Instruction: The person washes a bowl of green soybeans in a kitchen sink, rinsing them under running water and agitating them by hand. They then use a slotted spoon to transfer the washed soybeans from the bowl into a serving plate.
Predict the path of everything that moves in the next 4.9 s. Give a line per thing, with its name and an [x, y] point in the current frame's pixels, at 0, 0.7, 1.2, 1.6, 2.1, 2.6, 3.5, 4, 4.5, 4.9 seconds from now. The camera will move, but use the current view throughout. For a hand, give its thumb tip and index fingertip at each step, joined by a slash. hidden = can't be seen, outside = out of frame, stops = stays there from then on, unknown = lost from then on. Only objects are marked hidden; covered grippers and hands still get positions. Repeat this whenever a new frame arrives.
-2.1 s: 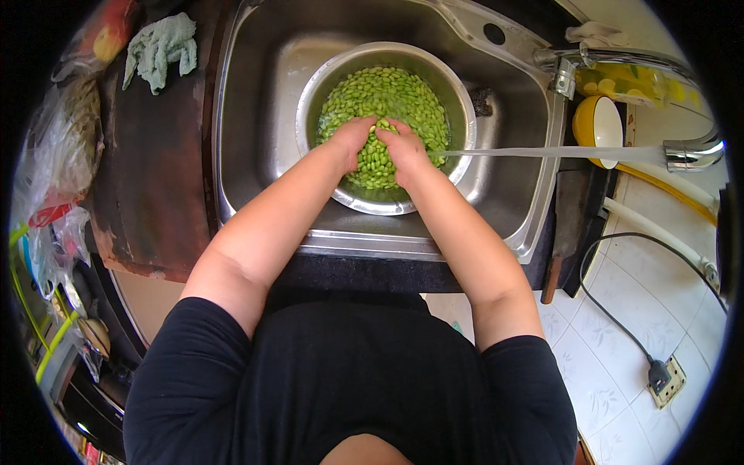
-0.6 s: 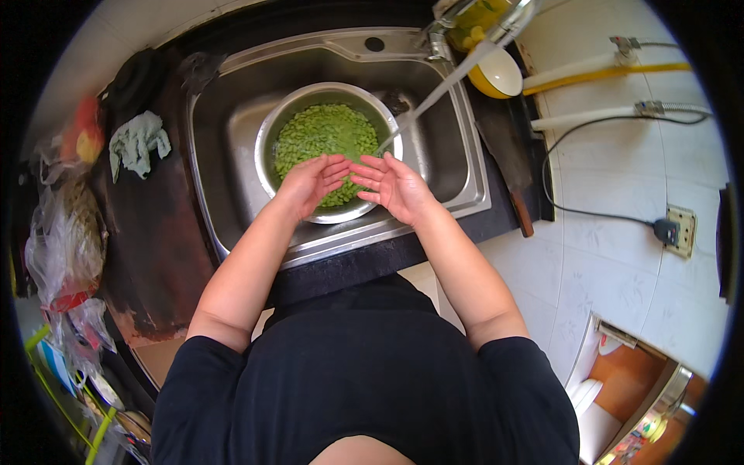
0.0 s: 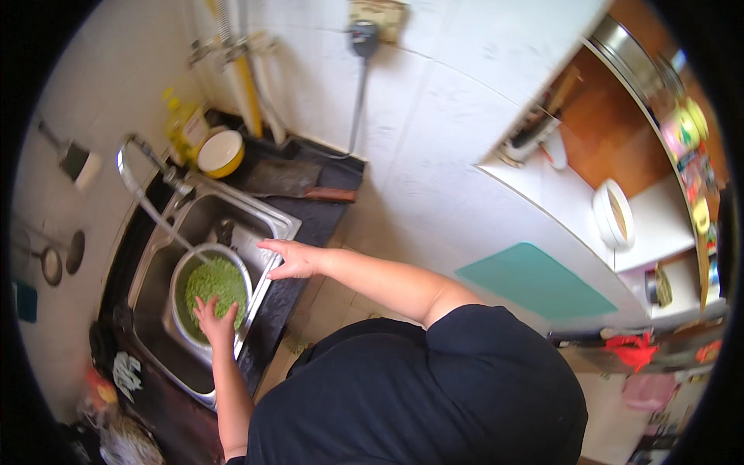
left hand: [234, 311]/[211, 295] [322, 291]/[304, 265] [340, 330]/[325, 309] [300, 425]/[283, 422] outside outside outside outside outside outside
right hand: [271, 278]/[260, 241] [383, 264]/[372, 246] [399, 304]/[389, 296] [356, 346]/[347, 341] [364, 436]/[360, 435] outside outside outside outside outside

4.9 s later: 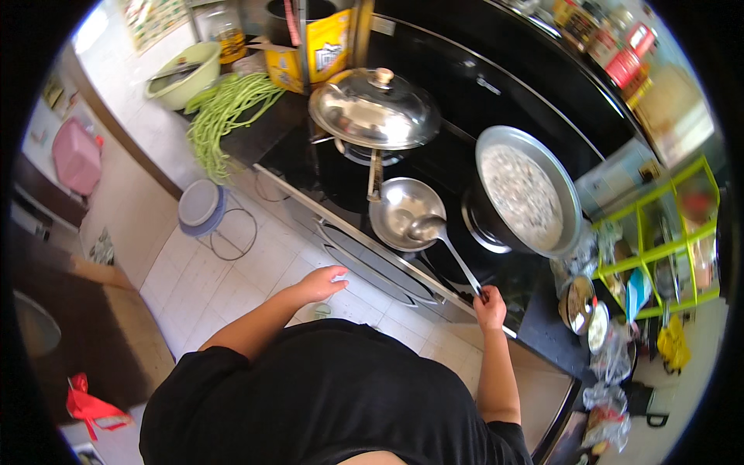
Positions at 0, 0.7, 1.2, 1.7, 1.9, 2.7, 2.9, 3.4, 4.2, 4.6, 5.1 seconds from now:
black dish drawer with silver handle: [366, 282] [366, 282] [366, 282] [366, 282] [365, 274] [337, 314] [329, 324] stops
left hand: [347, 284]/[347, 271] [319, 314]/[314, 299] [297, 327]/[299, 316] [290, 355]/[292, 350] [296, 363]/[297, 358] [283, 367]/[284, 360] stops
right hand: [478, 295]/[484, 292] [413, 294]/[417, 288] [372, 333]/[376, 325] [367, 300]/[379, 293] [374, 287]/[382, 282] [342, 324]/[352, 327] [339, 335]/[348, 334] [313, 337]/[316, 335] [284, 267]/[285, 260] [298, 259]/[289, 249] [308, 265]/[304, 258]

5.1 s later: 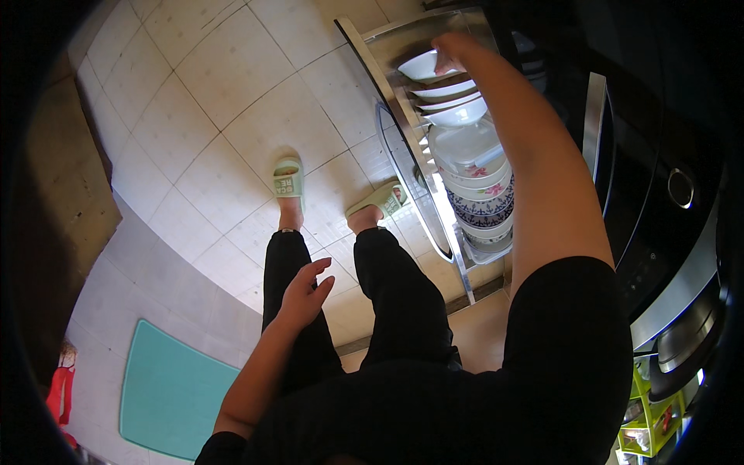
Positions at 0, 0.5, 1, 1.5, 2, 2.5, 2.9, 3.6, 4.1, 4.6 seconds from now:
pink-rimmed white bowl with elephant drawing: [430, 66] [471, 97] [495, 283] [495, 309] [496, 381] [468, 440] [446, 454] [479, 439] [483, 434] [483, 434]
black dish drawer with silver handle: [407, 184] [407, 184] [403, 174] [480, 153] [525, 172] stops
left hand: [328, 280]/[327, 262] [383, 240]/[380, 222] [425, 159]/[411, 160] [492, 180]/[464, 167] [462, 340]/[454, 335] [465, 428]/[474, 406] [456, 444]/[455, 431] [501, 416]/[495, 411] [476, 433]/[471, 428] [454, 444]/[451, 438]
right hand: [435, 70]/[430, 51] [471, 146]/[481, 142] [474, 318]/[487, 320] [461, 337]/[478, 341] [448, 389]/[458, 393] [445, 430]/[446, 422] [421, 446]/[423, 438] [461, 434]/[464, 430] [436, 440]/[437, 435] [404, 445]/[405, 442]

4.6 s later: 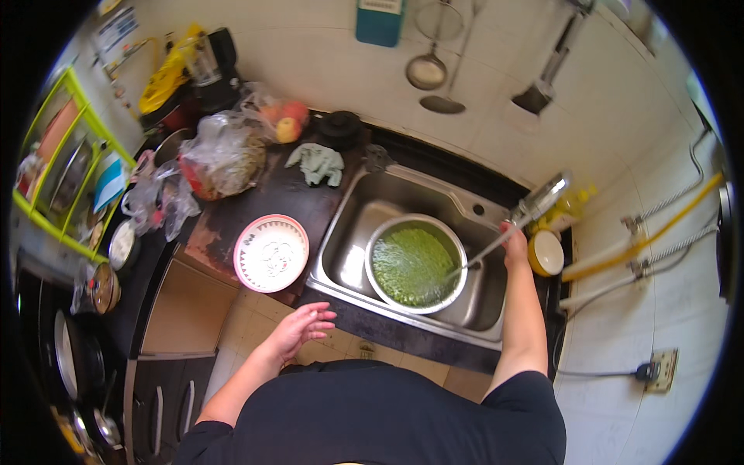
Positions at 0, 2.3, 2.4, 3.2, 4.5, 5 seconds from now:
large steel slotted spoon: hidden [98, 448] [98, 448] [84, 434] hidden hidden
domed steel wok lid: [84, 429] [84, 429] [84, 429] hidden [95, 445] hidden
right hand: [509, 225]/[505, 222] [114, 417]/[116, 418] [114, 419]/[116, 421] [99, 438]/[98, 433] [93, 436]/[93, 438] [95, 438]/[96, 440]

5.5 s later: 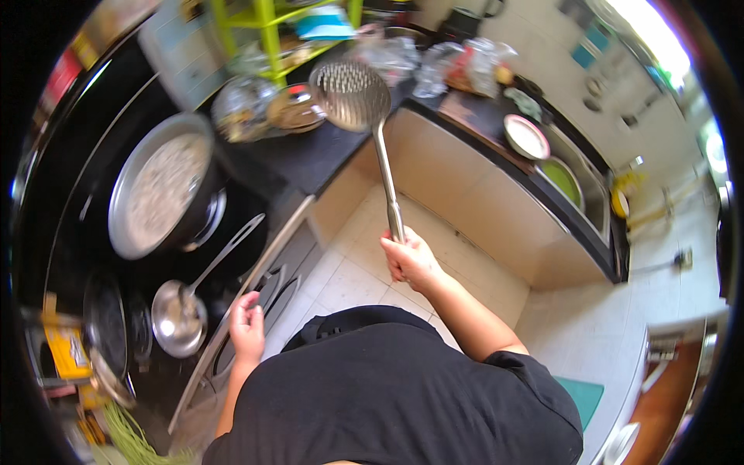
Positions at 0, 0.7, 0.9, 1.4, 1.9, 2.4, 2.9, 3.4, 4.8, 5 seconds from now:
large steel slotted spoon: [375, 128] [600, 246] [612, 231] [593, 191] [580, 192] [575, 201] [573, 203] [580, 199] [607, 183] [608, 183]
scoop of green soybeans: hidden [563, 188] [563, 188] [563, 188] [563, 188] [563, 188] [565, 188] [573, 182] [607, 165] [608, 164]
left hand: [258, 309]/[255, 296] [475, 246]/[476, 241] [504, 230]/[505, 228] [551, 204]/[552, 203] [552, 205]/[551, 202] [555, 210]/[552, 207] [549, 199]/[546, 195] [544, 195]/[542, 192] [521, 163]/[517, 167] [522, 163]/[517, 167]
right hand: [384, 248]/[380, 243] [567, 289]/[567, 286] [588, 272]/[590, 270] [592, 232]/[597, 226] [590, 223]/[590, 215] [584, 223]/[580, 222] [585, 223]/[583, 224] [595, 228]/[595, 228] [625, 216]/[620, 214] [625, 216]/[620, 214]

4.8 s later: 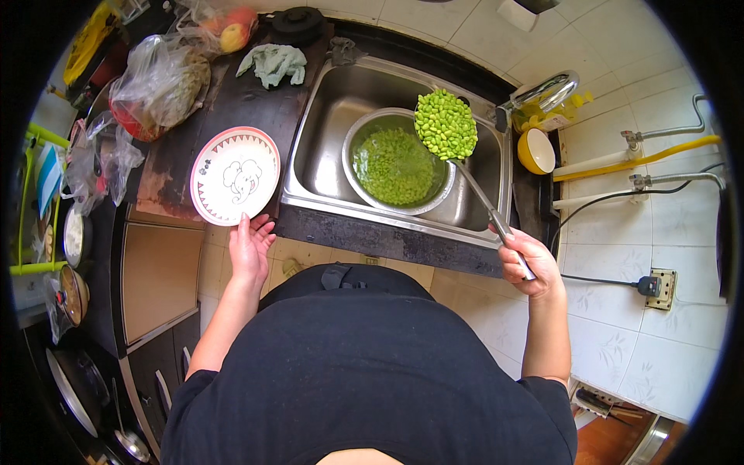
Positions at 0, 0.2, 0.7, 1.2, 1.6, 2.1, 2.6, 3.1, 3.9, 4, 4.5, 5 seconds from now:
large steel slotted spoon: [458, 163] [459, 162] [451, 171] [445, 172] [442, 173] [442, 175] [442, 176] [423, 158] [262, 179] [264, 177] [269, 126] [425, 101]
scoop of green soybeans: [445, 124] [446, 124] [438, 135] [432, 136] [428, 138] [427, 140] [428, 141] [402, 122] [242, 156] [243, 157] [247, 175] [247, 175]
right hand: [510, 236]/[499, 229] [510, 236]/[500, 229] [502, 238]/[492, 233] [497, 235]/[486, 232] [493, 236]/[485, 232] [492, 235]/[485, 233] [492, 235]/[484, 231] [487, 226]/[482, 226] [350, 235]/[341, 223] [350, 238]/[341, 223] [367, 227]/[358, 189] [453, 197]/[460, 172]

